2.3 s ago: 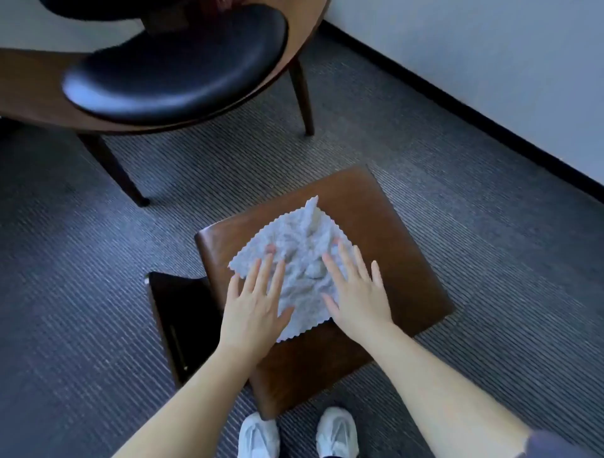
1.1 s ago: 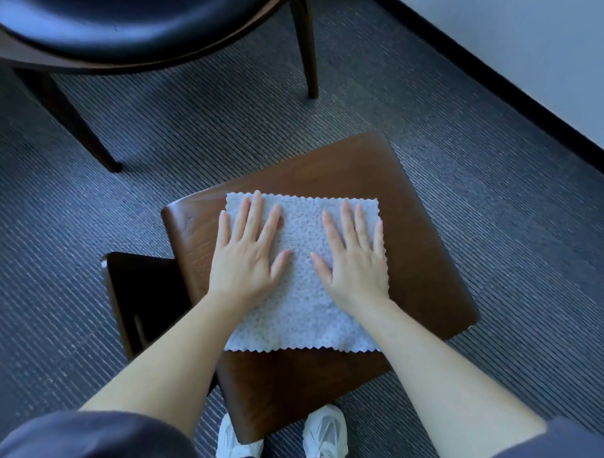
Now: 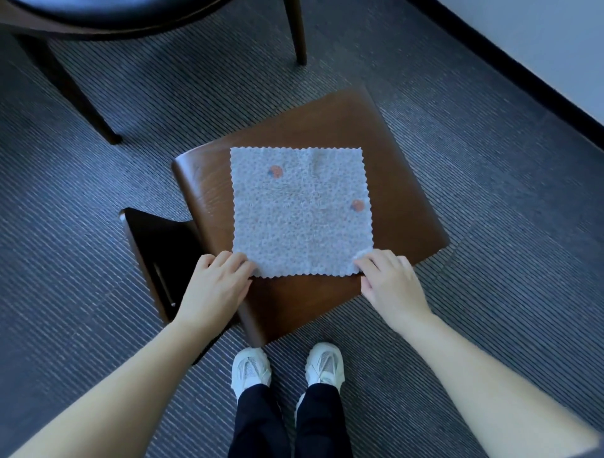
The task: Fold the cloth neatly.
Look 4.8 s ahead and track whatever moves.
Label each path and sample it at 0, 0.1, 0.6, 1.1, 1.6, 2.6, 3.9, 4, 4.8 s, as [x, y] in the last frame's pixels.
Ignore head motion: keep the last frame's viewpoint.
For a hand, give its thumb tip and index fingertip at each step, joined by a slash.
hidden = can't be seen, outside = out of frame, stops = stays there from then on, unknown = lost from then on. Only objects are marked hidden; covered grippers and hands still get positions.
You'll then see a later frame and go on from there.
light grey patterned cloth: [301, 212] [301, 212] [298, 216] [295, 207] [293, 207] [297, 204] [294, 192] stops
left hand: [244, 276]/[245, 274] [239, 271]/[242, 275] [237, 247]/[242, 243] [233, 186]/[233, 192] [238, 176]/[225, 177] [269, 205]/[245, 174] [284, 160]/[265, 127] [281, 165]/[259, 131] [271, 250]/[270, 245]
right hand: [367, 281]/[359, 268] [368, 273]/[362, 267] [367, 238]/[369, 240] [350, 185]/[351, 192] [351, 184]/[352, 174] [340, 203]/[358, 171] [299, 160]/[313, 128] [304, 164]/[318, 131] [335, 249]/[328, 238]

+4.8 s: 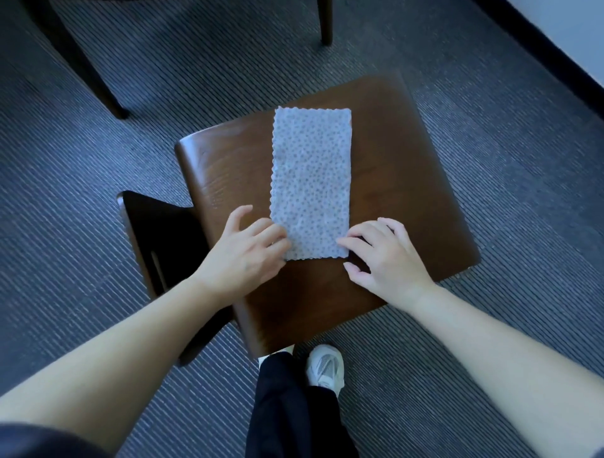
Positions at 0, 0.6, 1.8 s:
light grey patterned cloth: [311, 183] [302, 211] [297, 203]
left hand: [278, 252]/[278, 246] [271, 224]/[273, 218] [278, 218]/[277, 224]
right hand: [351, 257]/[344, 243] [344, 222]/[341, 224] [299, 183]/[316, 178]

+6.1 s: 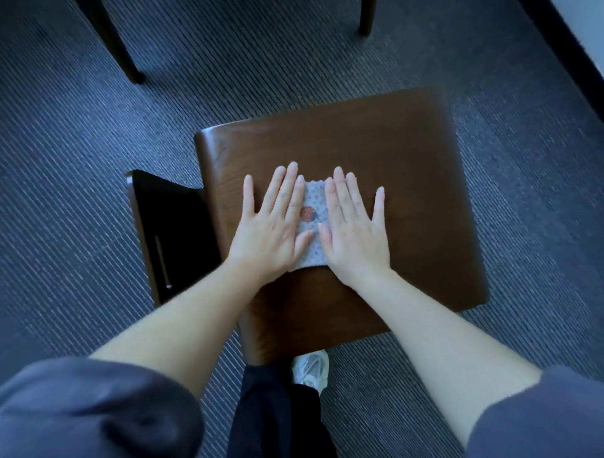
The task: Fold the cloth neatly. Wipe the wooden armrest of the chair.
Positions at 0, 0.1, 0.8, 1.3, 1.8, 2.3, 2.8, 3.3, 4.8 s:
light grey patterned cloth: [313, 225] [311, 222] [318, 223] [314, 264] [294, 396] outside hidden outside outside
left hand: [312, 224]/[294, 175] [309, 220]/[296, 168] [284, 228]/[262, 199] [297, 236]/[277, 237] [134, 442]/[208, 412] unknown

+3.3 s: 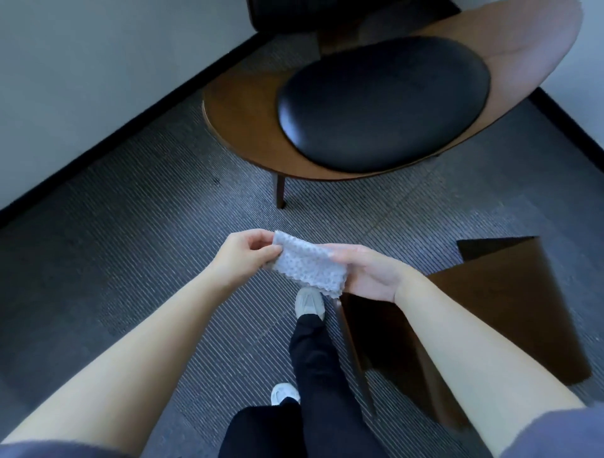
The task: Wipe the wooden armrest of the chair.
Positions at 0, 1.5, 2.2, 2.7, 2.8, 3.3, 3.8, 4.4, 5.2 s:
light grey patterned cloth: [309, 264] [317, 168] [266, 158] [230, 133] [226, 134] [210, 102] [217, 94] [240, 79] [276, 69]
left hand: [278, 247]/[284, 245] [245, 148]/[245, 152] [212, 125]/[222, 125] [208, 117]/[210, 116] [206, 115]/[209, 113] [200, 103]/[206, 103] [207, 92]/[213, 94] [226, 86]/[230, 83] [247, 80]/[252, 77]
right hand: [324, 256]/[303, 253] [322, 187]/[320, 165] [270, 180]/[264, 158] [235, 149]/[230, 133] [225, 143]/[224, 135] [213, 106]/[212, 106] [220, 91]/[220, 97] [242, 67]/[247, 84] [277, 64]/[280, 72]

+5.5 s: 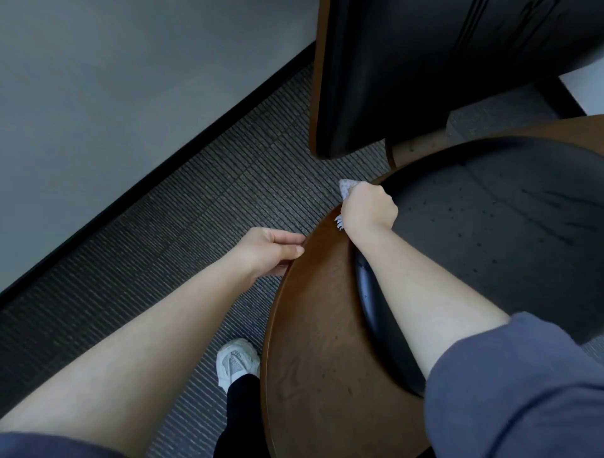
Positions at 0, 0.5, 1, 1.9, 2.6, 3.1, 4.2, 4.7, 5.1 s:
light grey patterned cloth: [347, 190] [394, 172] [372, 183] [334, 246] [326, 297] [317, 319] [289, 392] [310, 429] [321, 441]
left hand: [301, 251]/[307, 237] [312, 232]/[320, 220] [309, 231]/[319, 219] [282, 277]/[293, 265] [265, 328]/[289, 310] [261, 351]/[285, 327] [262, 387]/[290, 381] [266, 412]/[301, 412] [263, 418]/[297, 421]
right hand: [368, 202]/[356, 207] [405, 175]/[391, 170] [380, 179]/[365, 178] [329, 257]/[320, 242] [328, 313]/[314, 298] [325, 348]/[308, 323] [302, 410]/[288, 395] [319, 457]/[304, 436] outside/[313, 449]

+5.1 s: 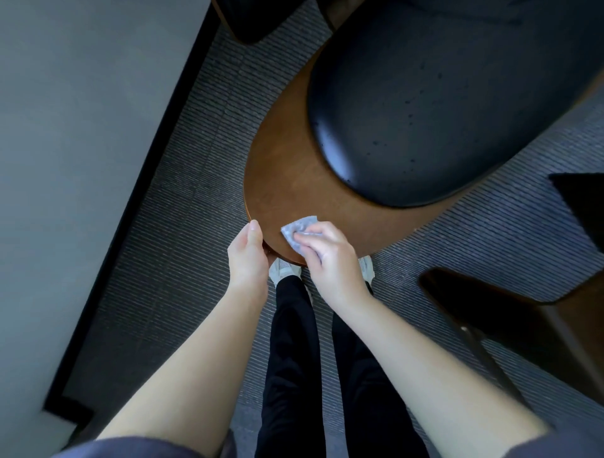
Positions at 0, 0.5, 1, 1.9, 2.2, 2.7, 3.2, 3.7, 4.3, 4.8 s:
light grey patterned cloth: [298, 231] [374, 225] [429, 219] [331, 213] [333, 191] [341, 188] [324, 175] [303, 163] [289, 85] [295, 91]
left hand: [254, 225]/[279, 224] [251, 225]/[276, 227] [249, 223]/[274, 222] [253, 212]/[270, 213] [248, 193]/[262, 193] [247, 194]/[258, 194] [245, 188]/[256, 182] [244, 189]/[260, 180] [254, 142]/[263, 134] [257, 140]/[265, 130]
right hand: [304, 244]/[296, 238] [381, 239]/[373, 228] [429, 222]/[428, 211] [338, 224]/[325, 219] [337, 203]/[325, 192] [347, 202]/[340, 189] [329, 189]/[322, 178] [310, 173]/[303, 163] [296, 80]/[291, 89] [289, 78]/[286, 74]

